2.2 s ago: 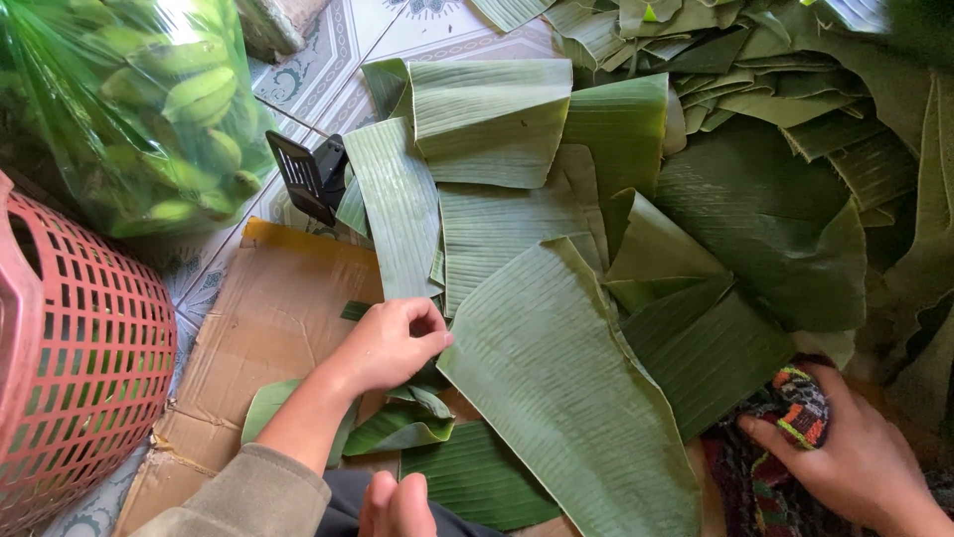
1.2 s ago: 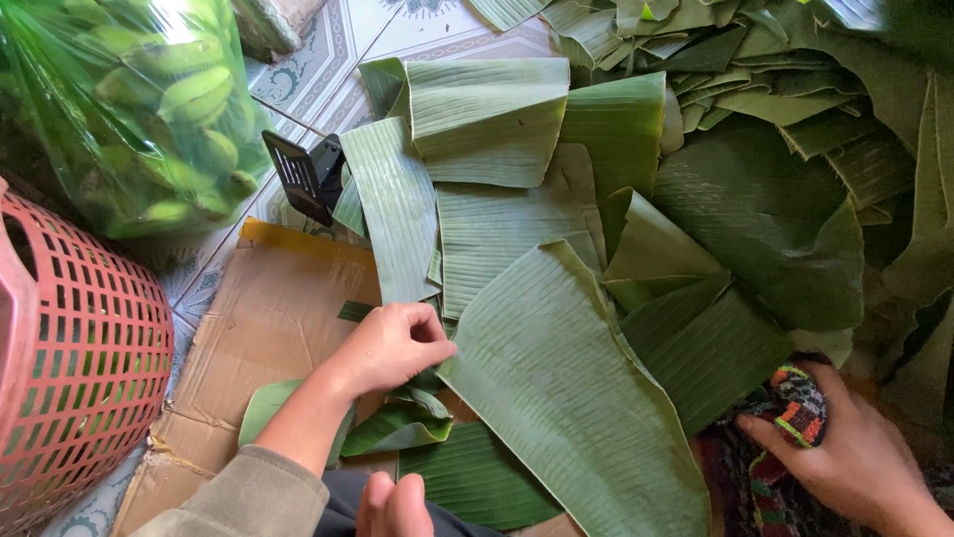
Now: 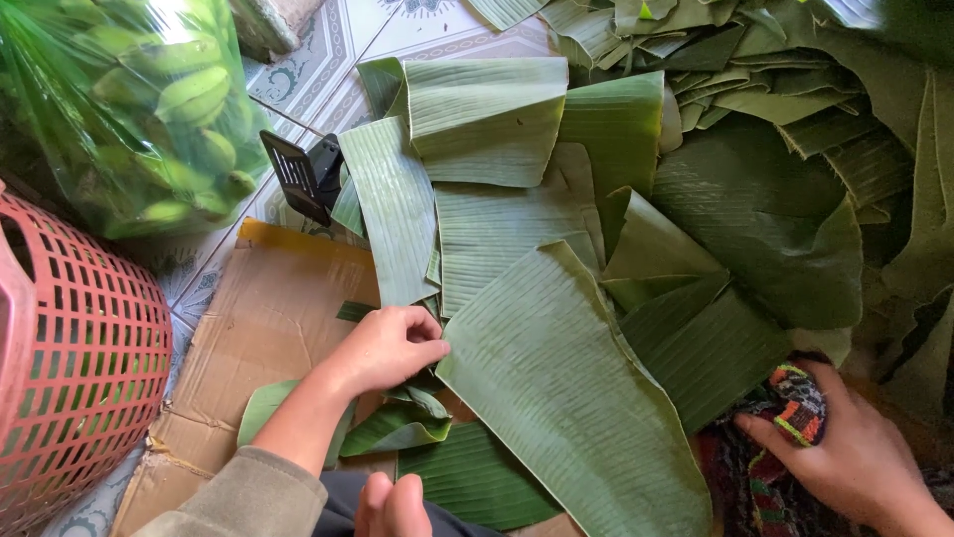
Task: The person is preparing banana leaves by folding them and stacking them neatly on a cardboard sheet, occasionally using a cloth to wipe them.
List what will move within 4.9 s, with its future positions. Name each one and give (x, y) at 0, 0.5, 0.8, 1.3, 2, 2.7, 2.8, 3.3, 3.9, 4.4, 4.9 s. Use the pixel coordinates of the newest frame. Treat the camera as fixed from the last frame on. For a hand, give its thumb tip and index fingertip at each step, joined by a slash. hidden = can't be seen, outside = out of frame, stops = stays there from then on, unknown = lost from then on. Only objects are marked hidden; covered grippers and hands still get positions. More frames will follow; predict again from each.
left hand: (440, 351)/(435, 350) (433, 348)/(442, 344) (435, 355)/(435, 355) (433, 352)/(434, 351) (431, 349)/(437, 364) (435, 358)/(436, 368) (435, 359)/(437, 367) (433, 366)/(444, 350) (416, 359)/(433, 358) (406, 361)/(429, 363) (437, 371)/(428, 374)

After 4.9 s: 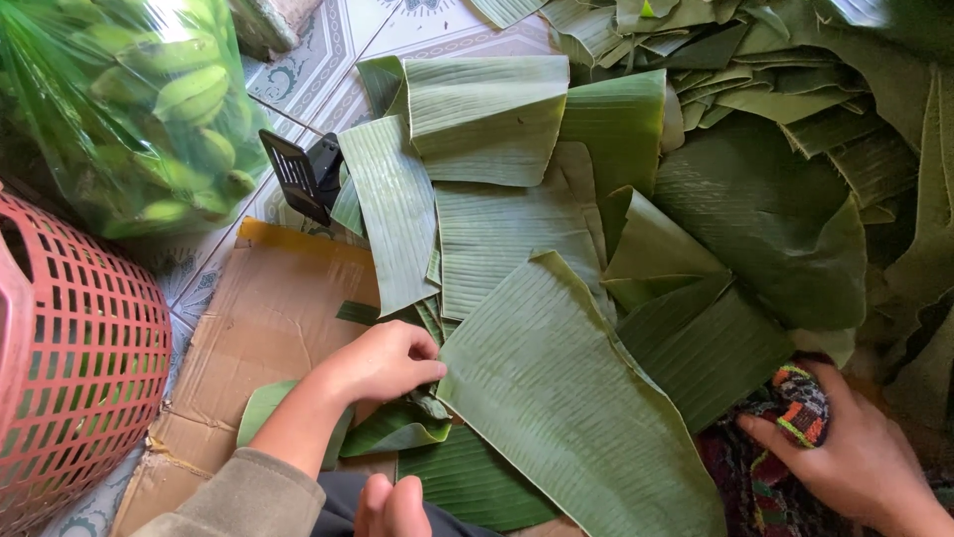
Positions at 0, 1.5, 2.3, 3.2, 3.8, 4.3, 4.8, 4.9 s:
left hand: (437, 372)/(428, 375) (446, 379)/(428, 383) (445, 386)/(435, 394) (439, 384)/(433, 403) (446, 375)/(433, 382) (430, 369)/(426, 387) (439, 379)/(432, 392) (440, 368)/(427, 395)

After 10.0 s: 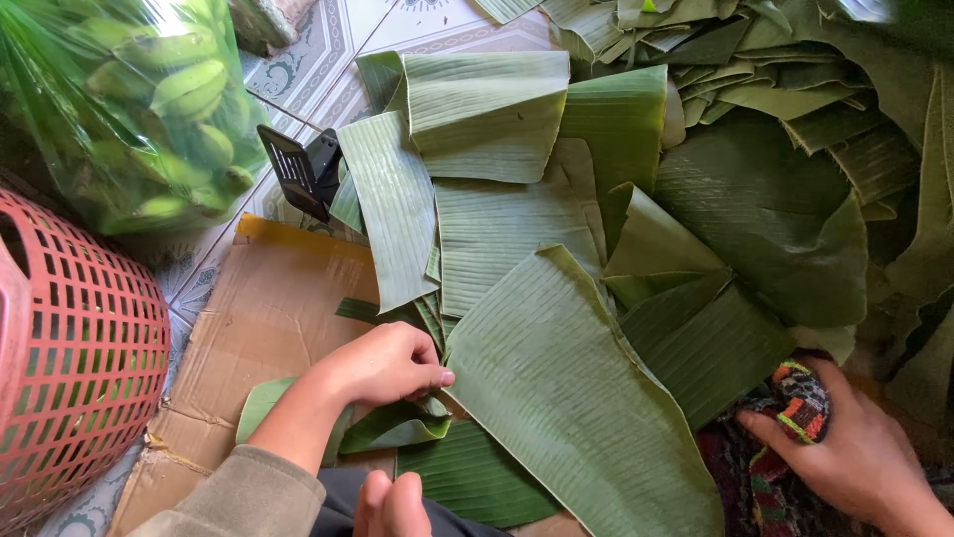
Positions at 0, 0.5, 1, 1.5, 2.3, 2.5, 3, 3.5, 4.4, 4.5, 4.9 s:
left hand: (446, 379)/(426, 390) (446, 379)/(426, 389) (446, 379)/(426, 389) (445, 379)/(427, 389) (442, 370)/(419, 377) (441, 374)/(426, 388) (439, 340)/(435, 364) (447, 354)/(427, 362) (431, 350)/(434, 346) (431, 351)/(435, 349) (439, 352)/(442, 349)

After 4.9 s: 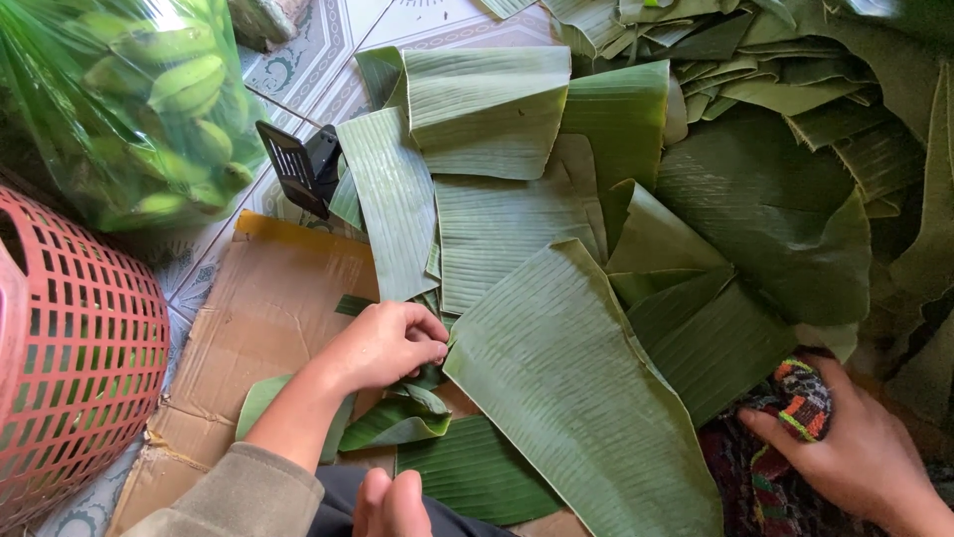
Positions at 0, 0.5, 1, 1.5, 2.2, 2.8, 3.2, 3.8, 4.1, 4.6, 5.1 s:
left hand: (438, 351)/(442, 347) (433, 372)/(430, 376) (425, 340)/(422, 340) (436, 354)/(429, 350) (442, 359)/(427, 357) (441, 347)/(434, 350) (435, 352)/(434, 353) (430, 346)/(423, 356) (431, 362)/(422, 370) (428, 349)/(419, 360) (431, 363)/(420, 374)

